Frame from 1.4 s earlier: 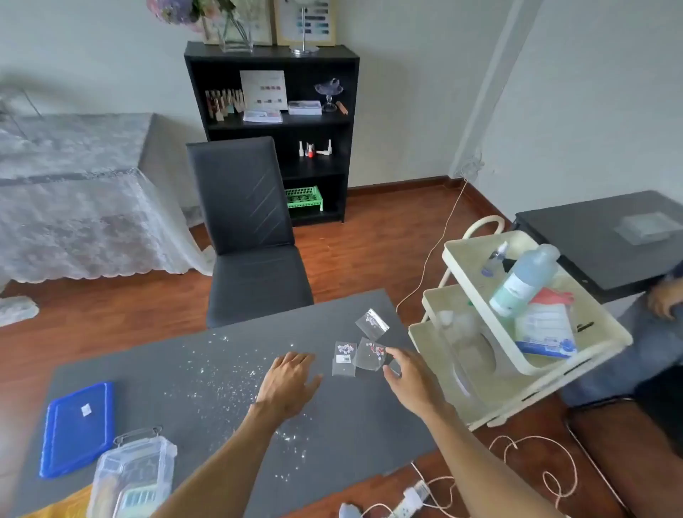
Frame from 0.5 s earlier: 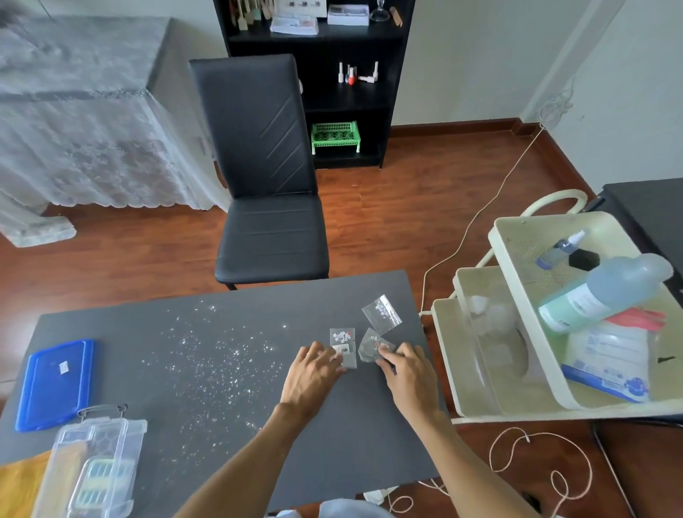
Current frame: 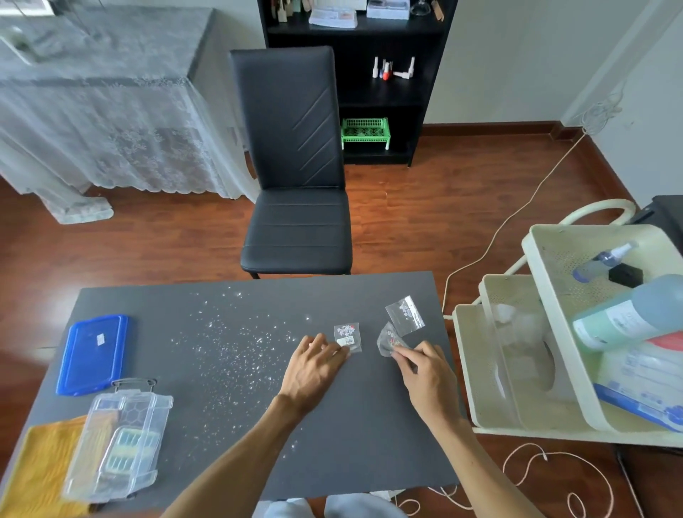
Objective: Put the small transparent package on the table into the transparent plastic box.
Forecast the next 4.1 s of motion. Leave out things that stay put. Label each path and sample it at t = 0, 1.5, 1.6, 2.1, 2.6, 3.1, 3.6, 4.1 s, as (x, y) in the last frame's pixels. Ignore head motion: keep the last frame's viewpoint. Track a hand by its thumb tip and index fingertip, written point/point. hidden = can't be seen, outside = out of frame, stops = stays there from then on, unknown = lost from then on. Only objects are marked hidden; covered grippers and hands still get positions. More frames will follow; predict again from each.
small clear packet with white label: (348, 337) (122, 439) (122, 438) hidden hidden hidden hidden hidden
small clear packet with reddish beads: (390, 341) (150, 438) (141, 440) (102, 451) (110, 447) (112, 445) (112, 445) hidden
left hand: (334, 354)/(342, 349) (98, 483)/(100, 481) (99, 479)/(103, 477) (76, 470)/(86, 433) (65, 499)/(67, 450) (75, 487)/(80, 445) (262, 408)/(270, 385) (392, 335)/(395, 320)
right hand: (393, 360)/(395, 349) (157, 458)/(151, 449) (149, 459)/(144, 449) (109, 462)/(111, 457) (118, 449)/(127, 449) (120, 463)/(124, 439) (342, 407)/(347, 391) (430, 372)/(443, 358)

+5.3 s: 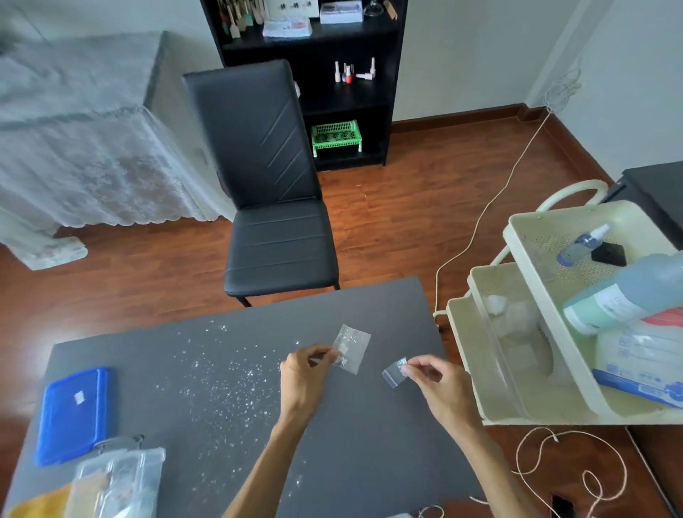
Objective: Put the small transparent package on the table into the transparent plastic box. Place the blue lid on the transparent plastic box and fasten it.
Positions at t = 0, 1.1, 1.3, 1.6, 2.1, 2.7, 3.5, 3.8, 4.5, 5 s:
tiny clear zip packet: (396, 373) outside outside outside outside hidden hidden hidden hidden hidden
blue plastic lid: (73, 414) (73, 414) (73, 414) (73, 414) (73, 414) (73, 414) (73, 414) (73, 414) (75, 416) (57, 405)
left hand: (337, 353)/(339, 354) outside outside outside outside outside outside outside (22, 448)/(29, 444) (1, 448)/(8, 427)
right hand: (404, 369)/(406, 371) outside outside outside outside outside/(99, 509) outside (72, 465)/(76, 447) (86, 409)/(103, 399) (59, 405)/(79, 389)

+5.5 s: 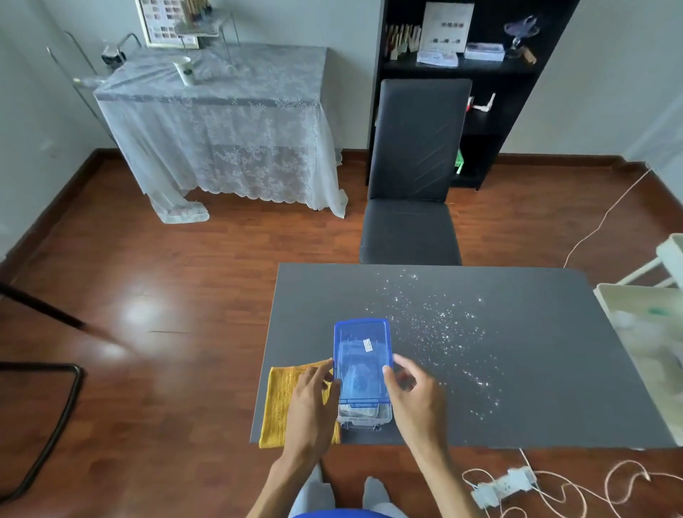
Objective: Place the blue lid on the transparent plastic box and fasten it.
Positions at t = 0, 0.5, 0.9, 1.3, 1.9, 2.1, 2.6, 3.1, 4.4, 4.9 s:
transparent plastic box: (365, 404) (365, 404) (365, 404) (365, 404) (365, 404) (365, 404) (365, 404) (365, 404) (366, 384) (354, 357)
blue plastic lid: (363, 361) (366, 381) (366, 381) (363, 381) (363, 382) (363, 381) (365, 380) (365, 380) (367, 379) (354, 352)
left hand: (337, 380)/(339, 360) (342, 398)/(339, 375) (341, 396)/(339, 373) (337, 342)/(326, 331) (346, 340)/(351, 339) (347, 339)/(349, 334) (355, 441)/(347, 409) (346, 427)/(344, 406) (345, 400)/(331, 383) (332, 375)/(326, 359)
right hand: (387, 367)/(390, 356) (389, 387)/(391, 375) (389, 386)/(393, 365) (382, 346)/(388, 326) (377, 350)/(376, 339) (379, 345)/(376, 336) (383, 436)/(381, 402) (384, 426)/(383, 401) (385, 401)/(395, 369) (373, 377)/(383, 345)

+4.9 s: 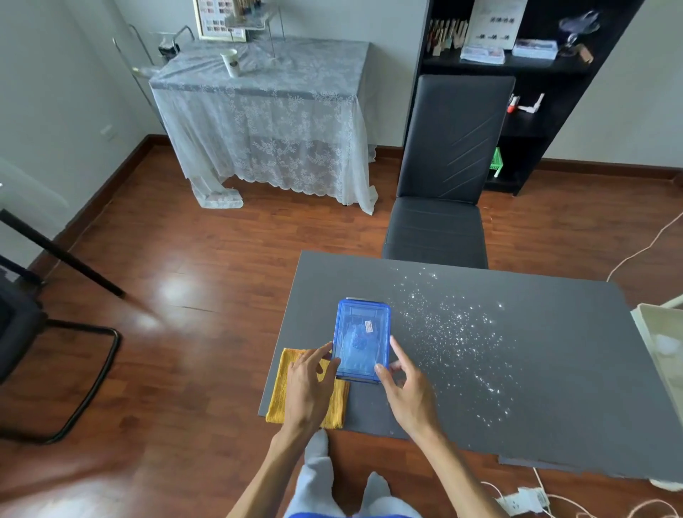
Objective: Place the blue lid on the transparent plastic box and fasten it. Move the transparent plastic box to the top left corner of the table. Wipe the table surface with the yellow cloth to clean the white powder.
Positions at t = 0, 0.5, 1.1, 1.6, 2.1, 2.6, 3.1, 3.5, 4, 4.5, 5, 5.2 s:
transparent plastic box: (361, 344) (322, 286) (312, 268) stops
blue plastic lid: (361, 340) (321, 280) (311, 261) stops
yellow cloth: (305, 389) (305, 389) (305, 389) (305, 380) (305, 384) (323, 363) (441, 409) (487, 423) (472, 384) (453, 350) (462, 350) (427, 406)
left hand: (338, 358)/(333, 343) (299, 294)/(297, 283) (290, 271)/(290, 263) (291, 350)/(291, 339) (282, 356)/(291, 341) (298, 352)/(301, 350) (407, 408)/(411, 398) (449, 396)/(452, 390) (377, 359)/(368, 344) (365, 356)/(360, 336) stops
right hand: (378, 366)/(391, 336) (334, 299)/(348, 278) (323, 276)/(336, 262) (319, 362)/(325, 334) (326, 365)/(332, 362) (348, 367)/(353, 364) (471, 409)/(472, 406) (510, 398)/(504, 395) (446, 384)/(448, 357) (429, 355)/(439, 329) (437, 356)/(447, 329) (406, 420)/(408, 382)

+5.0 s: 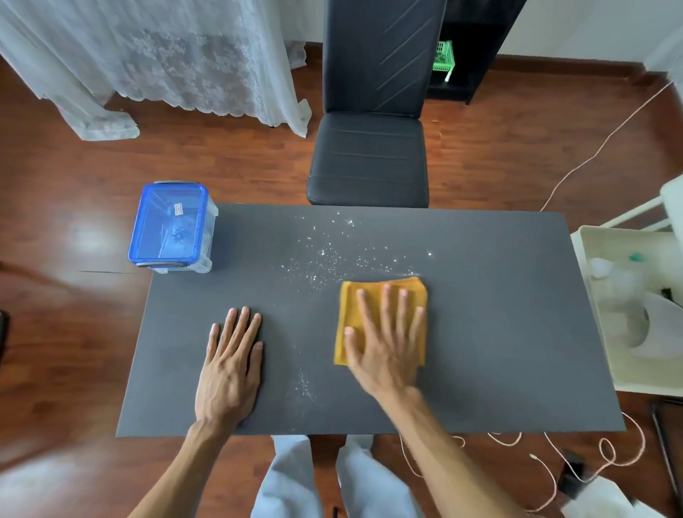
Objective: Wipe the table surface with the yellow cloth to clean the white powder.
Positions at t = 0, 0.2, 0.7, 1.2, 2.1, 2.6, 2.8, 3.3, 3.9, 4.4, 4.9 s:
yellow cloth: (381, 321) (339, 395) (313, 390) (298, 385) (286, 338) (259, 354) (186, 396) (353, 352) (371, 339) (343, 312) (321, 322)
left hand: (256, 345)/(252, 318) (252, 347)/(251, 319) (247, 348)/(251, 319) (236, 350)/(239, 325) (154, 345)/(169, 316) (145, 338)/(168, 314) (142, 336)/(169, 314) (155, 338)/(171, 310) (166, 342)/(173, 312) (166, 340)/(172, 312) (227, 353)/(209, 315)
right hand: (352, 330)/(366, 295) (313, 415)/(315, 369) (284, 407)/(285, 366) (274, 411)/(269, 362) (259, 340)/(278, 304) (236, 355)/(262, 317) (151, 410)/(178, 358) (327, 344)/(357, 317) (344, 339)/(370, 311) (319, 316)/(335, 282) (297, 326)/(306, 291)

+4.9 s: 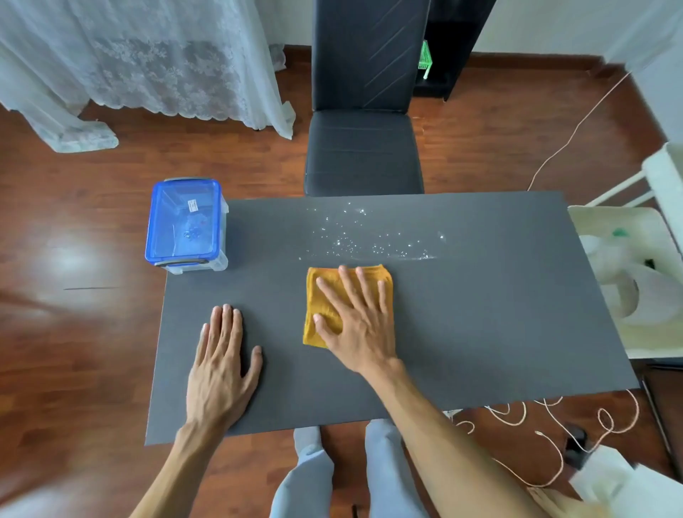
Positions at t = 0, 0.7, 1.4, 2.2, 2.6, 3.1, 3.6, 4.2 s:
yellow cloth: (348, 308) (489, 291) (463, 295) (338, 270) (384, 297) (423, 220) (338, 254) (307, 313)
left hand: (255, 347)/(232, 311) (337, 306)/(306, 277) (305, 266)/(285, 243) (279, 261)/(263, 237) (274, 263)/(258, 237) (271, 267)/(257, 237) (271, 266)/(259, 237) (239, 312)/(227, 283)
right hand: (322, 315)/(327, 280) (462, 298)/(475, 269) (434, 302)/(446, 271) (312, 283)/(307, 251) (354, 307)/(362, 273) (404, 224)/(415, 205) (311, 266)/(310, 231) (276, 333)/(270, 295)

